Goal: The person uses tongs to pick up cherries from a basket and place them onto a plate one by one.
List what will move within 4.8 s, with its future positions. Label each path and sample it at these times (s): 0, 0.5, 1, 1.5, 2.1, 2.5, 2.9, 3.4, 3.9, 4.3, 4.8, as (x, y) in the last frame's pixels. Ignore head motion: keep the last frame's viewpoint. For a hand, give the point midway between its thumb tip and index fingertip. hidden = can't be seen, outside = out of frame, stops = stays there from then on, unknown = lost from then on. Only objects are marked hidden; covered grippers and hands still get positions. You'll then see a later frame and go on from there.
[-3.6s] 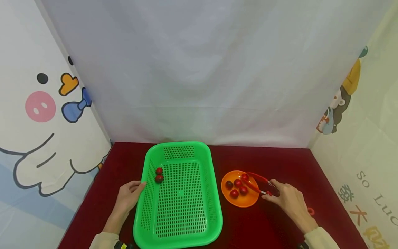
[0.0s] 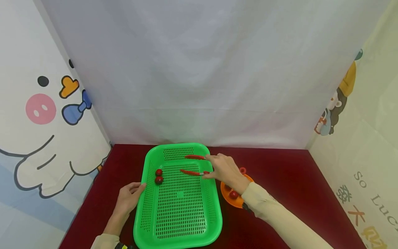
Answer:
red kitchen tongs: (208, 166) (197, 171) (190, 174) (184, 176) (181, 176) (179, 176) (179, 176) (184, 173) (192, 172) (198, 171) (205, 172)
dark red cherry tomato: (159, 180) (159, 180) (159, 180) (159, 180) (159, 180) (159, 180) (159, 180) (164, 176) (171, 173) (175, 171) (180, 170)
right hand: (201, 167) (192, 171) (185, 175) (181, 177) (179, 178) (178, 179) (178, 179) (183, 176) (189, 174) (192, 172) (199, 173)

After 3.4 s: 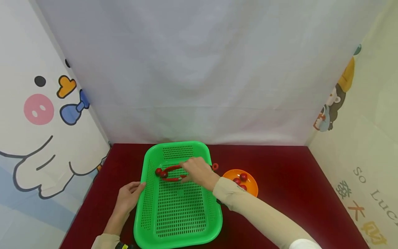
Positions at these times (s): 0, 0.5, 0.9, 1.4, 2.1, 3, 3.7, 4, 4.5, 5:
red kitchen tongs: (184, 172) (192, 170) (198, 170) (205, 170) (215, 169) (236, 172) (251, 176) (258, 179) (265, 184) (271, 188)
dark red cherry tomato: (164, 175) (170, 171) (175, 170) (180, 169) (188, 164) (206, 161) (222, 162) (229, 163) (237, 169) (244, 174)
right hand: (183, 175) (188, 173) (192, 170) (199, 172) (208, 170) (227, 171) (241, 175) (247, 177) (255, 182) (261, 186)

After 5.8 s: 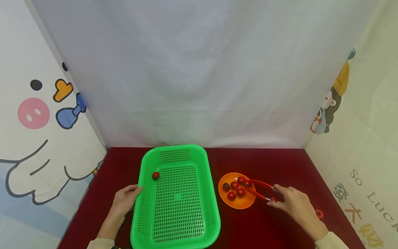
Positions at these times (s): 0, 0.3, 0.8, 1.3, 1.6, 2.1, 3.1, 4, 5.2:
red kitchen tongs: (275, 194) (274, 193) (274, 192) (271, 187) (266, 183) (261, 177) (243, 167) (221, 164) (200, 167)
right hand: (263, 192) (263, 192) (262, 190) (259, 184) (255, 182) (251, 175) (235, 166) (213, 164) (194, 168)

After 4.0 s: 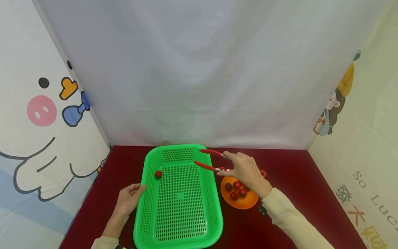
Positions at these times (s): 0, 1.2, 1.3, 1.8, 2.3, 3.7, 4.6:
red kitchen tongs: (224, 163) (203, 166) (200, 166) (193, 168) (185, 170) (177, 173) (177, 173)
right hand: (216, 164) (197, 167) (195, 168) (189, 169) (181, 172) (176, 175) (174, 176)

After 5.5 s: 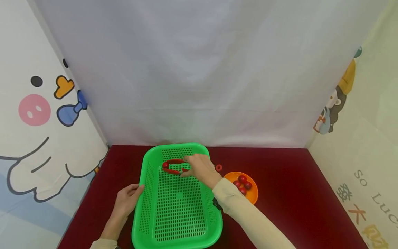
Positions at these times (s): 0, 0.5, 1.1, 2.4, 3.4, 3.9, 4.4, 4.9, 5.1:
red kitchen tongs: (187, 167) (193, 166) (205, 167) (221, 173) (234, 180) (244, 185) (256, 195) (264, 200) (266, 205)
red cherry tomato: (165, 165) (170, 163) (180, 162) (193, 164) (206, 166) (216, 169) (227, 177) (235, 184) (238, 188)
right hand: (183, 169) (187, 168) (198, 168) (213, 172) (227, 179) (236, 183) (245, 190) (253, 196) (257, 201)

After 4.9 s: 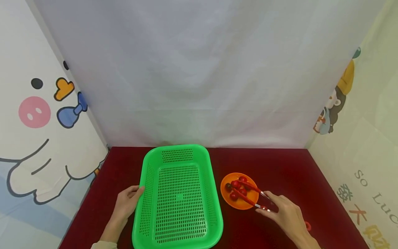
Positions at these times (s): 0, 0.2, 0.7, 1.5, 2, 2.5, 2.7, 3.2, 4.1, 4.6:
red kitchen tongs: (264, 201) (267, 206) (272, 212) (274, 214) (277, 210) (284, 203) (287, 203) (292, 201) (294, 205) (294, 206)
red cherry tomato: (235, 185) (238, 189) (242, 196) (242, 200) stops
right hand: (253, 197) (257, 202) (261, 206) (262, 208) (266, 205) (273, 199) (275, 197) (280, 197) (284, 200) (284, 201)

